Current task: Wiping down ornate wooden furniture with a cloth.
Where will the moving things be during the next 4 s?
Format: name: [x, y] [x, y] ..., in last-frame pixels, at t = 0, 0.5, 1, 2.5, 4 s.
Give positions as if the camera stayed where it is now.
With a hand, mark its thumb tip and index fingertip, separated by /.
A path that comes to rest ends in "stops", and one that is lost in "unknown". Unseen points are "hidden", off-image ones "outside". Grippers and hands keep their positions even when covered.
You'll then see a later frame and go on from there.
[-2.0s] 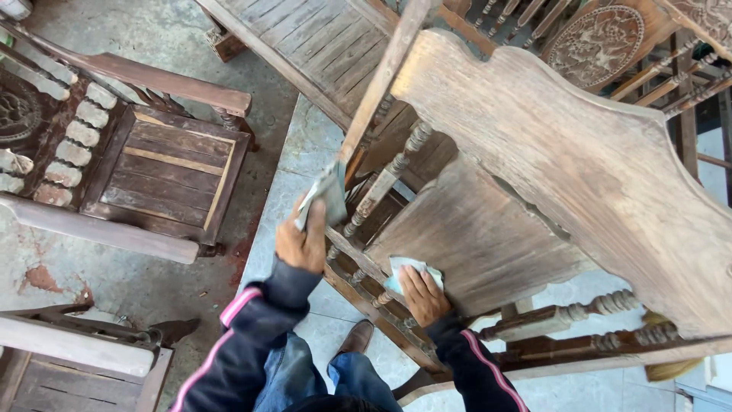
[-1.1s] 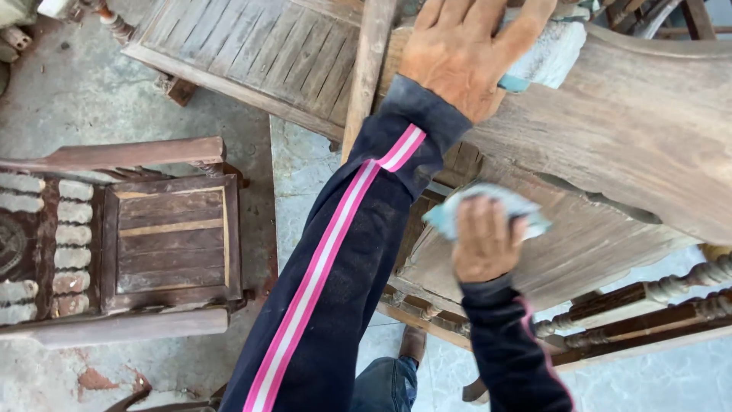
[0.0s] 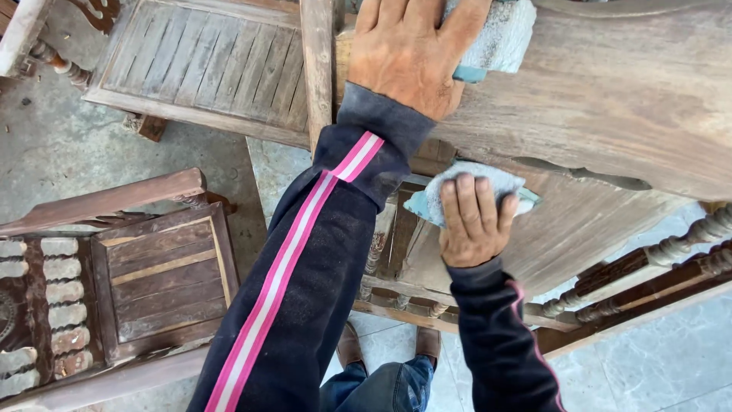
folded whitish-grey sanding cloth: [499, 37] [488, 36] [484, 35] [462, 41] [470, 35]
light blue sanding cloth: [471, 192] [549, 209] [489, 265] [564, 269] [526, 278]
left hand: [444, 48]/outside [431, 46]/outside [435, 34]/outside [429, 37]/outside [444, 32]/outside
right hand: [453, 215]/[444, 190] [507, 226]/[517, 212] [475, 272]/[478, 252] [531, 269]/[566, 257] [500, 287]/[523, 270]

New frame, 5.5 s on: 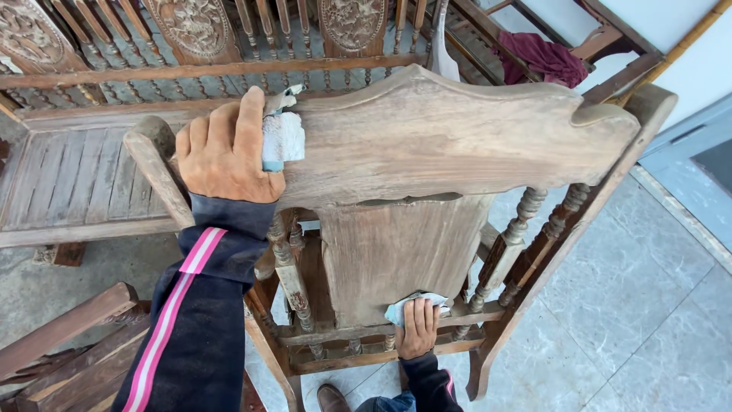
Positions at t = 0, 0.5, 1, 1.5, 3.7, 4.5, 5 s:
folded whitish-grey sanding cloth: [281, 135] [279, 136] [277, 136] [280, 133] [288, 131] [272, 139] [258, 152]
light blue sanding cloth: [416, 307] [429, 286] [437, 216] [418, 204] [399, 314] [470, 330] [475, 253]
left hand: [261, 143]/[248, 89] [266, 132]/[247, 92] [266, 137]/[243, 87] [261, 132]/[242, 85] [254, 144]/[255, 98] [283, 153]/[254, 101] [278, 165]/[233, 113]
right hand: [400, 316]/[412, 296] [403, 298]/[422, 276] [407, 248]/[425, 214] [389, 237]/[402, 208] [394, 332]/[381, 318] [468, 349]/[476, 331] [472, 267]/[479, 246]

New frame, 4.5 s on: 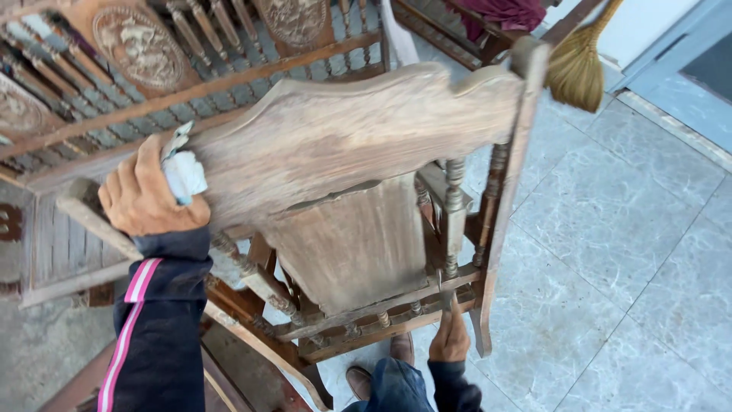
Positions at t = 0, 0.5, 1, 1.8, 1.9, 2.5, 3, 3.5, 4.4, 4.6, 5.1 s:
folded whitish-grey sanding cloth: [183, 172] [176, 186] [175, 187] [181, 186] [180, 193] [184, 187] [183, 182] [180, 182] [185, 180] stops
light blue sanding cloth: [446, 295] [424, 225] [417, 209] [422, 194] [419, 206] [423, 204] [433, 213] [438, 240] [434, 224] [440, 220] [430, 210]
left hand: [196, 182]/[158, 143] [194, 194]/[146, 156] [198, 196]/[152, 167] [199, 199]/[151, 162] [199, 197]/[149, 158] [201, 193]/[151, 155] [198, 193]/[151, 150] [193, 190]/[139, 147] [173, 173]/[136, 149] [174, 179]/[141, 148] [180, 179]/[144, 146]
right hand: [446, 313]/[452, 295] [423, 240]/[427, 218] [412, 234]/[418, 211] [416, 218]/[419, 194] [418, 219]/[419, 196] [418, 230]/[423, 204] [424, 237]/[426, 223] [430, 251]/[426, 256] [431, 237]/[428, 246] [435, 233]/[430, 246] [427, 221]/[428, 208]

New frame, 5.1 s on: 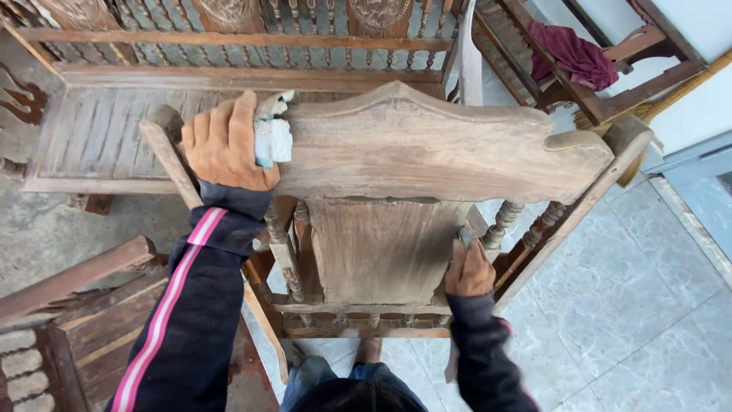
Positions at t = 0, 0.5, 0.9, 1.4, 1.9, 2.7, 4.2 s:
light blue sanding cloth: [465, 237] [454, 240] [458, 250] [461, 236] [453, 267] [463, 239] [477, 224]
left hand: [263, 136]/[245, 95] [265, 143]/[247, 99] [260, 137]/[244, 91] [261, 142]/[251, 97] [265, 146]/[246, 101] [268, 158]/[238, 94] [266, 140]/[247, 100]
right hand: [461, 246]/[464, 234] [461, 247]/[462, 228] [461, 255]/[463, 230] [457, 253]/[458, 244] [445, 273]/[442, 268] [449, 267]/[454, 254] [473, 235]/[460, 249]

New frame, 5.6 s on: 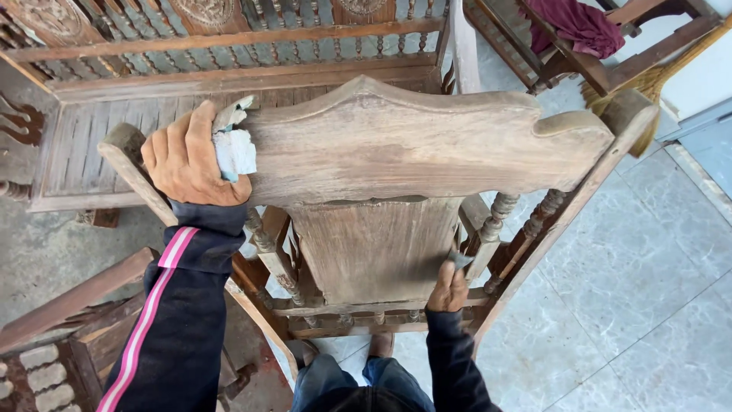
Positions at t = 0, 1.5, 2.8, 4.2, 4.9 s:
folded whitish-grey sanding cloth: [234, 150] [311, 266] [331, 219] [324, 220] [329, 261]
light blue sanding cloth: [459, 260] [463, 134] [460, 130] [443, 142] [442, 155]
left hand: [234, 148]/[204, 104] [320, 280]/[285, 258] [335, 249]/[313, 210] [332, 238]/[309, 209] [339, 283]/[312, 252]
right hand: [446, 268]/[440, 268] [427, 169]/[434, 131] [430, 151]/[444, 109] [428, 172]/[446, 126] [423, 176]/[444, 138]

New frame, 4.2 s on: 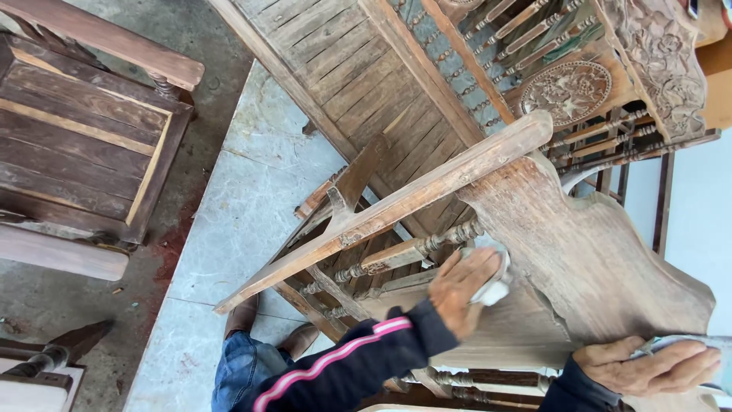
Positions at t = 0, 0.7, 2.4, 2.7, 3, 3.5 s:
folded whitish-grey sanding cloth: [492, 272] [454, 298] [406, 288] [413, 295] [507, 284] [565, 277]
light blue sanding cloth: [681, 344] [682, 356] hidden [690, 355] [704, 363] [720, 372]
left hand: [479, 288]/[489, 253] [438, 317]/[451, 280] [405, 302]/[403, 276] [421, 300]/[421, 274] [504, 305]/[505, 269] [525, 297]/[568, 283]
right hand: [632, 341]/[698, 341] [636, 344]/[697, 350] [645, 328]/[665, 322] [657, 359]/[708, 352] [650, 371]/[699, 355] [644, 380]/[691, 357]

